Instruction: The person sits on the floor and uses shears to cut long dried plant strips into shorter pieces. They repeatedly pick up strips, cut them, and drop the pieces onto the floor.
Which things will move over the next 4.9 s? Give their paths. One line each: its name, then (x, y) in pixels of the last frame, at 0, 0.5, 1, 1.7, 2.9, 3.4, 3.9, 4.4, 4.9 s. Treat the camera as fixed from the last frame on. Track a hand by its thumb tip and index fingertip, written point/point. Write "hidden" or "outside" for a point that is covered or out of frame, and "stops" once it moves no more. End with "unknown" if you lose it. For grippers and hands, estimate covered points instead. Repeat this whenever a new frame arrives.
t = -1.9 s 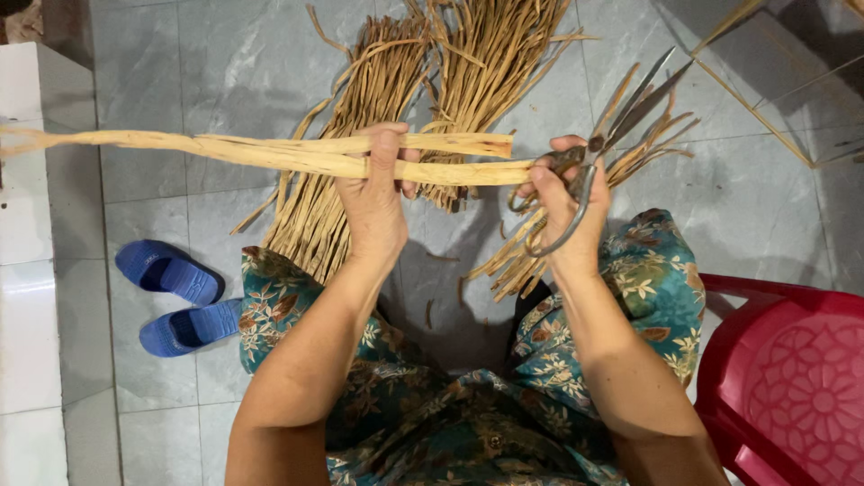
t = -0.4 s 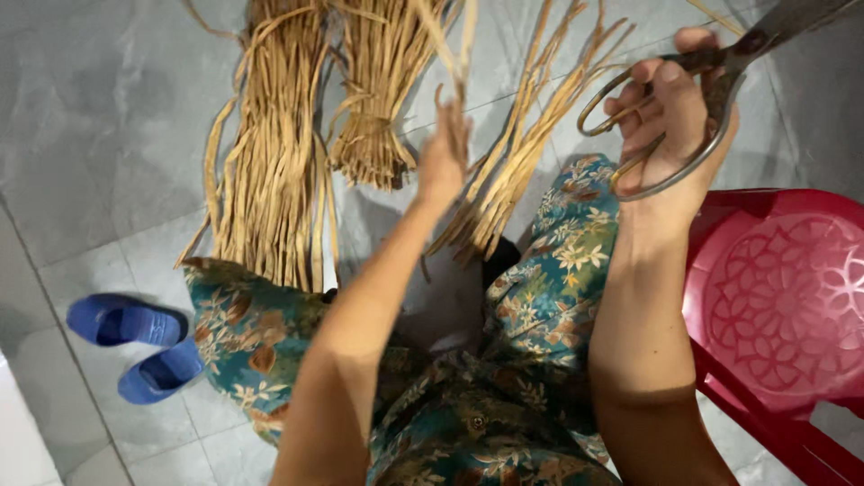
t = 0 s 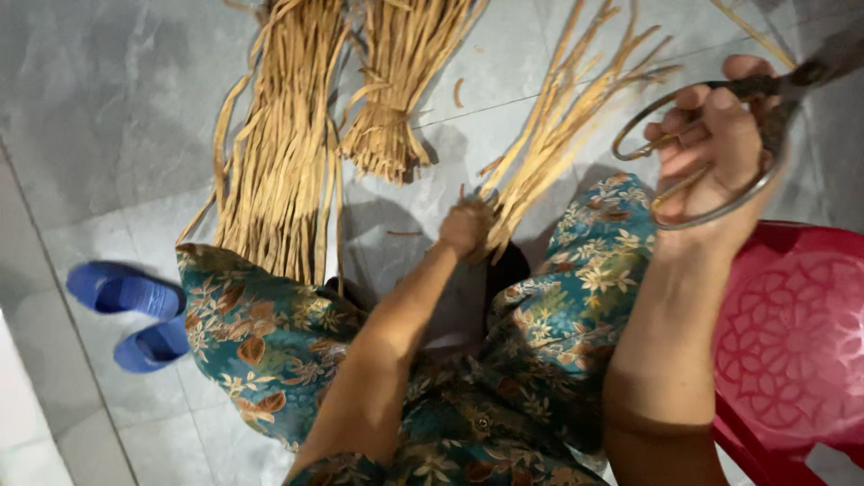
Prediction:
large metal shears: (786, 86) (697, 64) (621, 57) (609, 71) (410, 206) (394, 215) (391, 239) (409, 289) (403, 316)
few dried plant strips: hidden hidden (341, 195) (355, 191) (247, 199) (232, 210) (224, 195) (217, 191) (169, 203)
left hand: (488, 214)/(486, 211) (333, 224)/(311, 218) (329, 238)/(321, 234) (353, 178)/(360, 187) (239, 201)/(205, 140) (174, 197)/(150, 138) (195, 191)/(165, 141) (137, 151)/(136, 115) (37, 163)/(77, 123)
right hand: (721, 104)/(730, 85) (641, 92)/(647, 74) (568, 85)/(570, 60) (558, 109)/(556, 76) (378, 260)/(382, 222) (370, 275)/(370, 233) (356, 277)/(359, 246) (392, 285)/(393, 284) (422, 316)/(412, 309)

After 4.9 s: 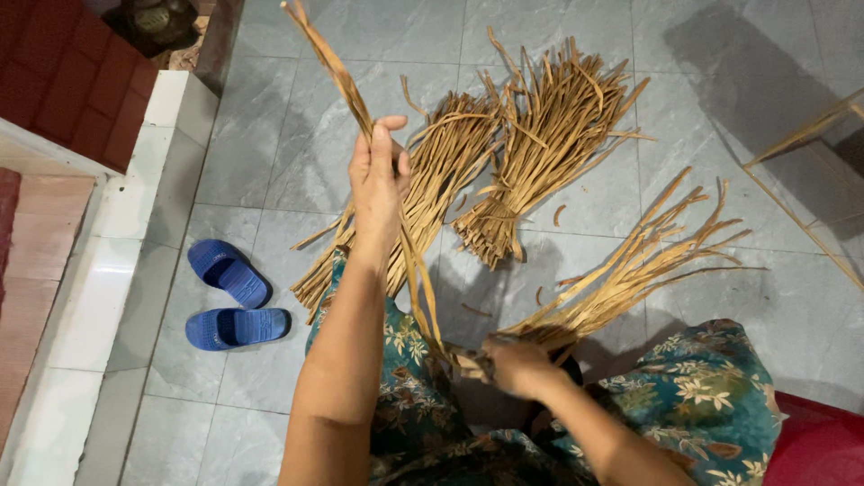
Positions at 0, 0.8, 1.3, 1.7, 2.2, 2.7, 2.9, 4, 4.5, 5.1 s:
large metal shears: (473, 362) (592, 264) (592, 279) (579, 282) (572, 283) (597, 265) (556, 274) (824, 282) outside outside
few dried plant strips: (387, 189) (509, 220) (494, 243) (493, 237) (493, 257) (490, 240) (482, 234) (711, 282) (727, 267) (622, 293)
left hand: (379, 129)/(401, 121) (495, 235)/(508, 240) (500, 249)/(506, 249) (499, 246)/(496, 234) (509, 268)/(508, 253) (502, 247)/(503, 241) (503, 254)/(510, 259) (545, 331)/(545, 302) (563, 288)/(565, 277) (567, 348)/(560, 322)
right hand: (491, 366)/(481, 360) (564, 302)/(588, 249) (562, 303)/(576, 268) (549, 317)/(566, 273) (546, 312)/(557, 276) (559, 283)/(575, 257) (515, 294)/(536, 262) (740, 283)/(741, 272) (835, 293)/outside (821, 287)/(840, 278)

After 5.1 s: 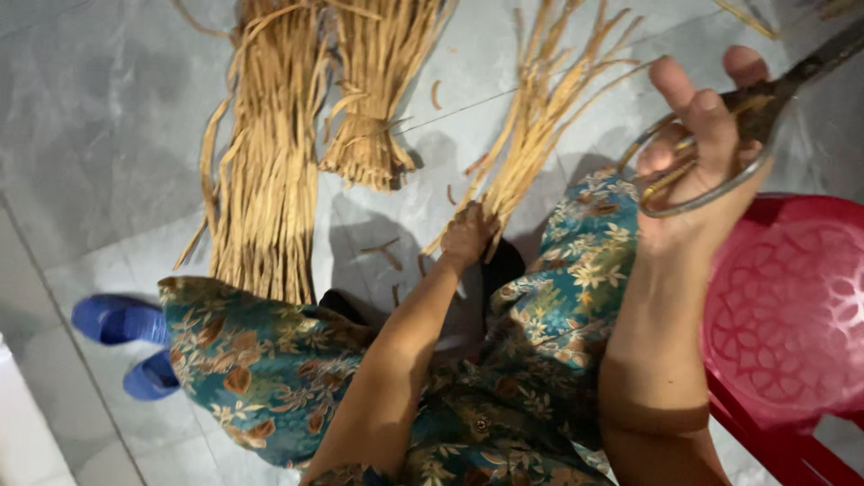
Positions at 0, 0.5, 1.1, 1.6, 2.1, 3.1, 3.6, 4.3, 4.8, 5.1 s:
large metal shears: (780, 90) (669, 91) (641, 61) (629, 48) (597, 74) (571, 81) (545, 100) (409, 187) (394, 209) (387, 215)
few dried plant strips: hidden hidden hidden (290, 222) (280, 222) (349, 269) (370, 257) (318, 217) (312, 222) (283, 226)
left hand: (495, 227)/(479, 203) (325, 232)/(303, 225) (311, 256)/(300, 265) (296, 243)/(287, 250) (266, 196)/(281, 187) (333, 236)/(356, 225) (369, 240)/(382, 232) (332, 221)/(326, 203) (314, 220)/(317, 188) (288, 223)/(289, 190)
right hand: (706, 101)/(729, 70) (636, 98)/(649, 82) (580, 90)/(594, 53) (575, 87)/(583, 49) (550, 92)/(552, 56) (526, 115)/(529, 79) (499, 141)/(500, 100) (393, 243)/(397, 212) (379, 253)/(382, 218) (373, 256)/(376, 222)

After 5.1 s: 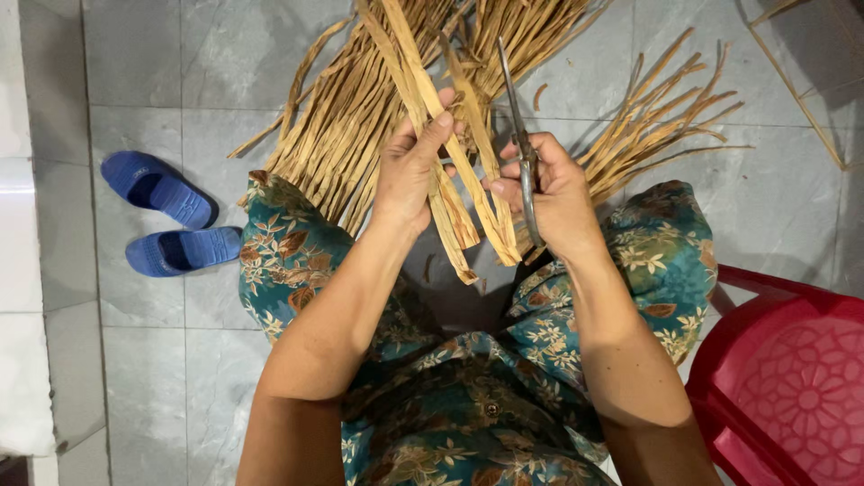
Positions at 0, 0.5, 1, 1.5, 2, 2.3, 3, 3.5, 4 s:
large metal shears: (524, 151) (480, 157) (489, 151) (499, 155) (472, 176) (472, 194) (535, 177) (535, 153) (502, 198)
few dried plant strips: (432, 121) (377, 107) (401, 132) (411, 127) (409, 128) (380, 120) (344, 131) (365, 123) (306, 122)
left hand: (447, 117)/(450, 95) (390, 93)/(385, 61) (405, 103)/(412, 85) (416, 99)/(426, 66) (409, 98)/(413, 65) (380, 83)/(378, 55) (315, 68)/(310, 47) (350, 75)/(346, 55) (259, 80)/(258, 54)
right hand: (493, 183)/(508, 155) (453, 190)/(468, 160) (454, 183)/(470, 155) (463, 186)/(489, 151) (440, 211)/(459, 180) (445, 236)/(456, 204) (489, 187)/(508, 171) (482, 167)/(497, 156) (458, 227)/(482, 189)

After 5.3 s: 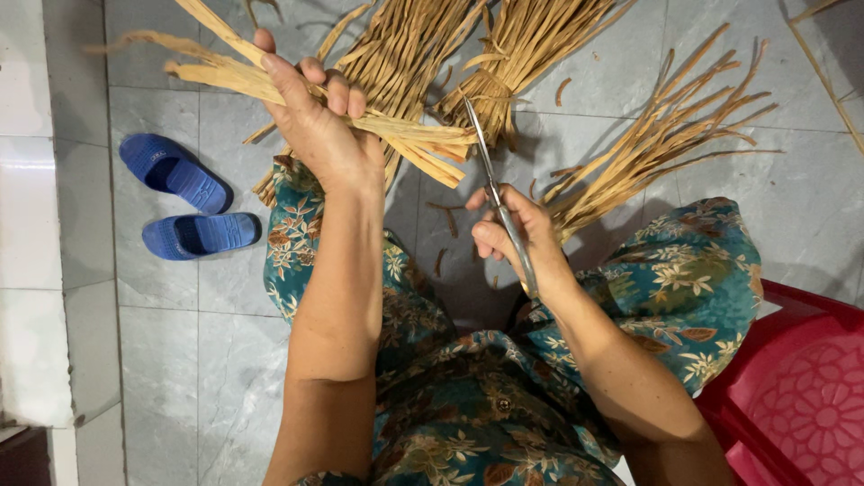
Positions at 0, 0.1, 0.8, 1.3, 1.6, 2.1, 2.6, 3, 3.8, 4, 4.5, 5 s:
large metal shears: (497, 200) (495, 197) (495, 179) (461, 236) (469, 246) (614, 127) (627, 124) (622, 126) (691, 154) (681, 152) (704, 156) (695, 150)
few dried plant strips: (317, 101) (312, 97) (436, 104) (370, 52) (360, 46) (434, 24) (508, 88) (511, 112) (506, 119) (494, 113) (433, 75) (473, 99)
left hand: (265, 63)/(261, 35) (254, 59)/(250, 30) (451, 80)/(443, 66) outside outside (423, 35)/(467, 48) (495, 108)/(490, 94) (508, 125)/(509, 99) (495, 131)/(495, 103) (483, 121)/(481, 97) (430, 85)/(440, 69) (459, 109)/(468, 92)
right hand: (474, 224)/(473, 208) (474, 230)/(475, 210) (465, 215)/(479, 198) (450, 259)/(459, 239) (453, 267)/(467, 246) (574, 177)/(612, 112) (580, 173)/(621, 106) (581, 177)/(614, 117) (629, 181)/(669, 141) (627, 186)/(658, 153) (632, 178)/(688, 133) (633, 174)/(671, 141)

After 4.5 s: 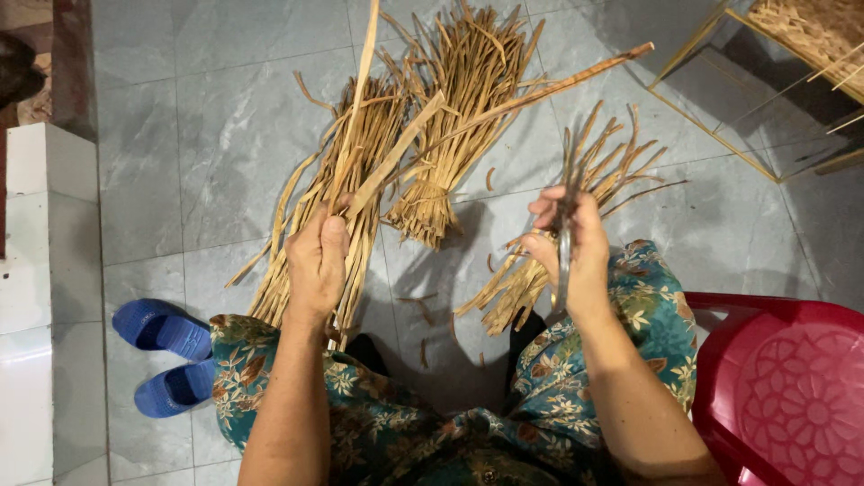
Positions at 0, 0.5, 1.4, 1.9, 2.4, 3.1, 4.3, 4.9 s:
large metal shears: (566, 209) (561, 206) (591, 160) (511, 200) (464, 243) (711, 204) (660, 172) (638, 124)
few dried plant strips: (340, 205) (375, 214) (402, 245) (360, 214) (413, 198) (575, 198) hidden hidden
left hand: (336, 215)/(348, 198) (362, 225)/(373, 209) (386, 257)/(399, 245) (376, 219)/(398, 219) (404, 208)/(398, 181) (543, 252)/(539, 238) (366, 276)/(351, 267) (365, 293)/(350, 291)
right hand: (521, 239)/(547, 196) (523, 235)/(542, 203) (564, 192)/(566, 168) (470, 247)/(484, 203) (430, 272)/(440, 232) (768, 146)/(747, 153) (670, 139)/(655, 136) (622, 131)/(617, 126)

